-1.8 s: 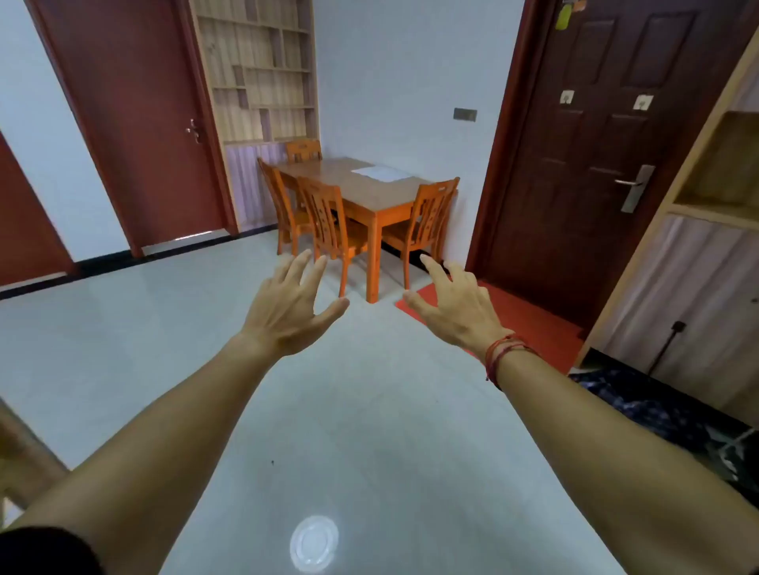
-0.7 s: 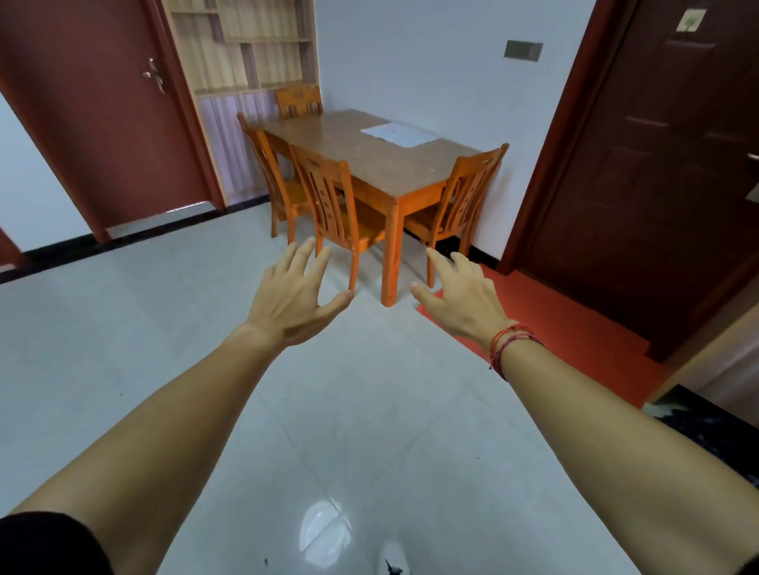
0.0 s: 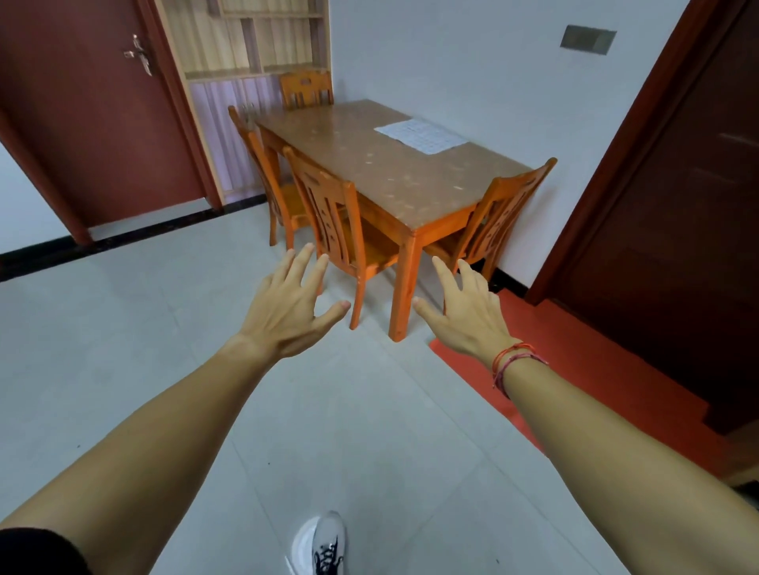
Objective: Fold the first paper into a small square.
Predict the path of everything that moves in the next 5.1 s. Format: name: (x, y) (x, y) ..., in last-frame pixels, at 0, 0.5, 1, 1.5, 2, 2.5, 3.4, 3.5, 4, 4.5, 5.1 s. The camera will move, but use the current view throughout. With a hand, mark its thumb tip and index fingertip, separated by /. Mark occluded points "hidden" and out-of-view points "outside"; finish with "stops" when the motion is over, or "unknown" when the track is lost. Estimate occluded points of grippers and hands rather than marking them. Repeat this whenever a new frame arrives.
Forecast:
left hand: (346, 297)/(323, 252) (336, 201)/(321, 180) (355, 162)/(344, 146) (364, 132)/(355, 118) (364, 122)/(362, 109) (380, 120)/(379, 110) (409, 141)/(408, 134) (412, 144)/(411, 138) (429, 148)/(429, 142) (429, 151)/(430, 152) (417, 142)/(417, 147)
right hand: (418, 295)/(439, 254) (384, 206)/(404, 187) (393, 169)/(406, 154) (396, 142)/(406, 129) (390, 136)/(401, 127) (400, 126)/(412, 119) (422, 141)/(430, 136) (423, 143)/(431, 138) (433, 152)/(439, 147) (434, 149)/(434, 152) (437, 156)/(439, 148)

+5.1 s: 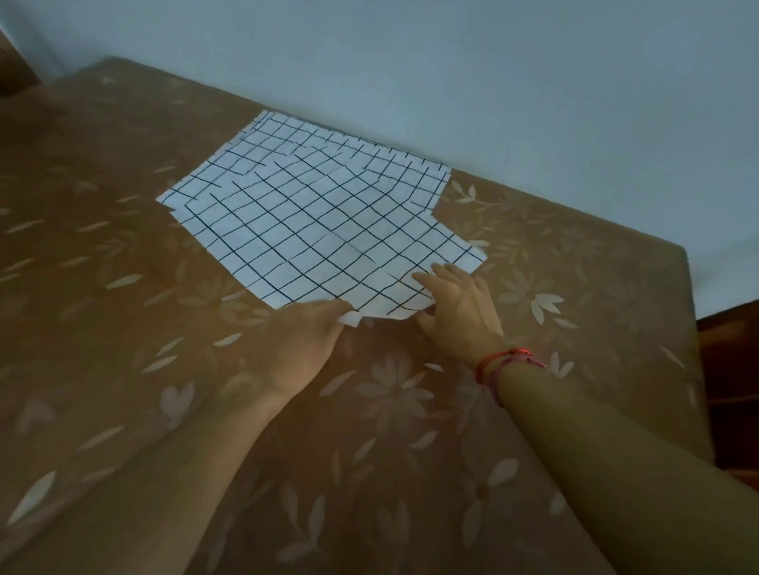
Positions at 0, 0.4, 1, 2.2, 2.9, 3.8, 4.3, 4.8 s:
white grid-patterned paper: (320, 235) (297, 294) (322, 482) outside (345, 560) (340, 573) (346, 545) outside
left hand: (349, 311)/(353, 319) (251, 416)/(271, 398) outside outside (189, 507)/(158, 558) outside outside outside
right hand: (425, 311)/(415, 270) (450, 368)/(447, 372) outside outside (480, 537)/(488, 535) outside outside outside

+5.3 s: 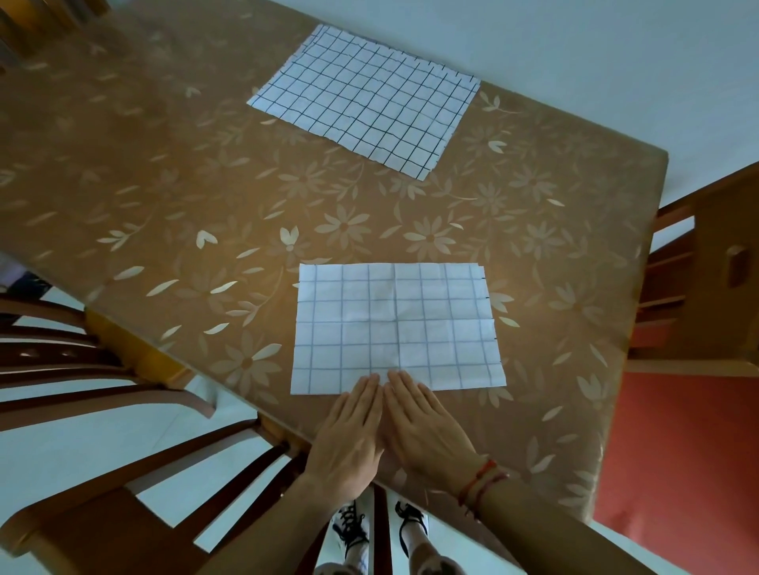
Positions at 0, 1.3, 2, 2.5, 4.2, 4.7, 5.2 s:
white grid-patterned paper: (396, 327) (396, 328) (396, 327) (398, 325) (436, 378) (431, 363) (425, 348)
left hand: (385, 448)/(380, 389) (346, 415)/(336, 378) (365, 409)/(362, 372) (365, 411)/(363, 372) (369, 439)/(408, 397) unknown
right hand: (392, 428)/(392, 385) (467, 393)/(482, 367) (512, 344)/(521, 364) (486, 317)/(483, 327) (565, 454)/(577, 476) unknown

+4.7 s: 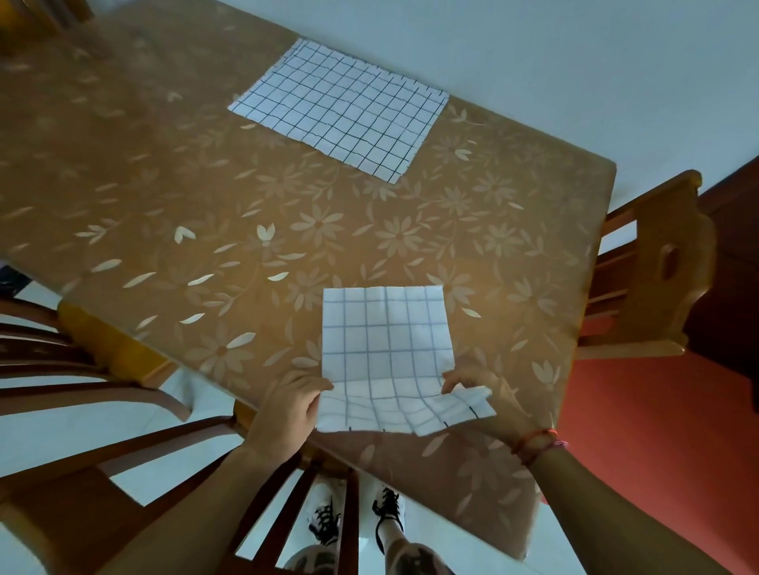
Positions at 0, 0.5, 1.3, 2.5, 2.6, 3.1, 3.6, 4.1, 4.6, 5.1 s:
white grid-patterned paper: (396, 348) (390, 334) stops

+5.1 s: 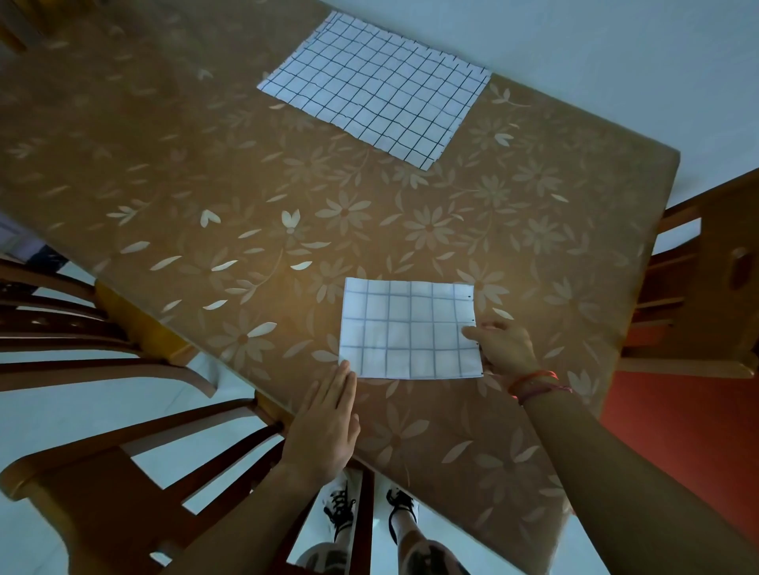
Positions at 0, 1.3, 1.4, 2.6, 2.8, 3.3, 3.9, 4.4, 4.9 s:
white grid-patterned paper: (410, 328) (409, 338) (410, 338) (406, 348) (406, 343) stops
left hand: (355, 413)/(349, 374) (383, 398)/(388, 365) (380, 397)/(387, 366) (355, 370)/(348, 369) (355, 361)/(353, 353) (357, 356)/(352, 340) (355, 355)/(355, 322) (357, 350)/(356, 321) (358, 352)/(361, 316)
right hand: (461, 332)/(468, 330) (420, 392)/(421, 378) (426, 409)/(424, 379) (452, 372)/(473, 387) (452, 363)/(465, 377) (450, 351)/(454, 355) (403, 349)/(415, 323) (366, 342)/(380, 311) (379, 353)/(395, 316)

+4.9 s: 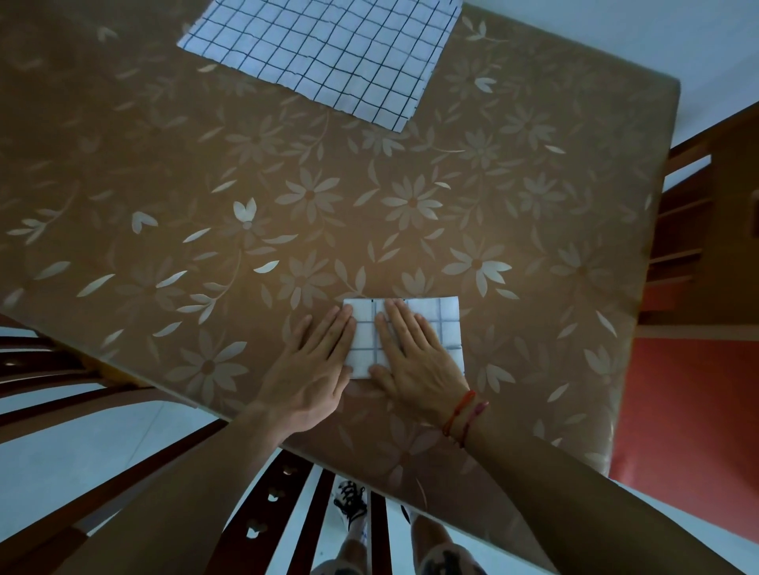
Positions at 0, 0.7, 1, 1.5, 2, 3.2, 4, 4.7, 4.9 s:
white grid-patterned paper: (402, 337) (402, 338) (401, 337) (402, 338) (402, 338) (401, 357) (389, 341) stops
left hand: (349, 363)/(346, 319) (347, 360)/(347, 315) (348, 359)/(348, 314) (348, 359)/(348, 315) (347, 359)/(348, 314) (368, 400)/(373, 388) (362, 368)/(358, 376) (355, 360)/(353, 328) (355, 362)/(352, 329)
right hand: (373, 360)/(386, 314) (457, 361)/(460, 319) (448, 323)/(442, 300) (423, 317)/(432, 299) (440, 300)/(441, 290) (436, 377)/(442, 370) (431, 354)/(429, 351) (423, 344)/(420, 317) (414, 329)/(417, 308)

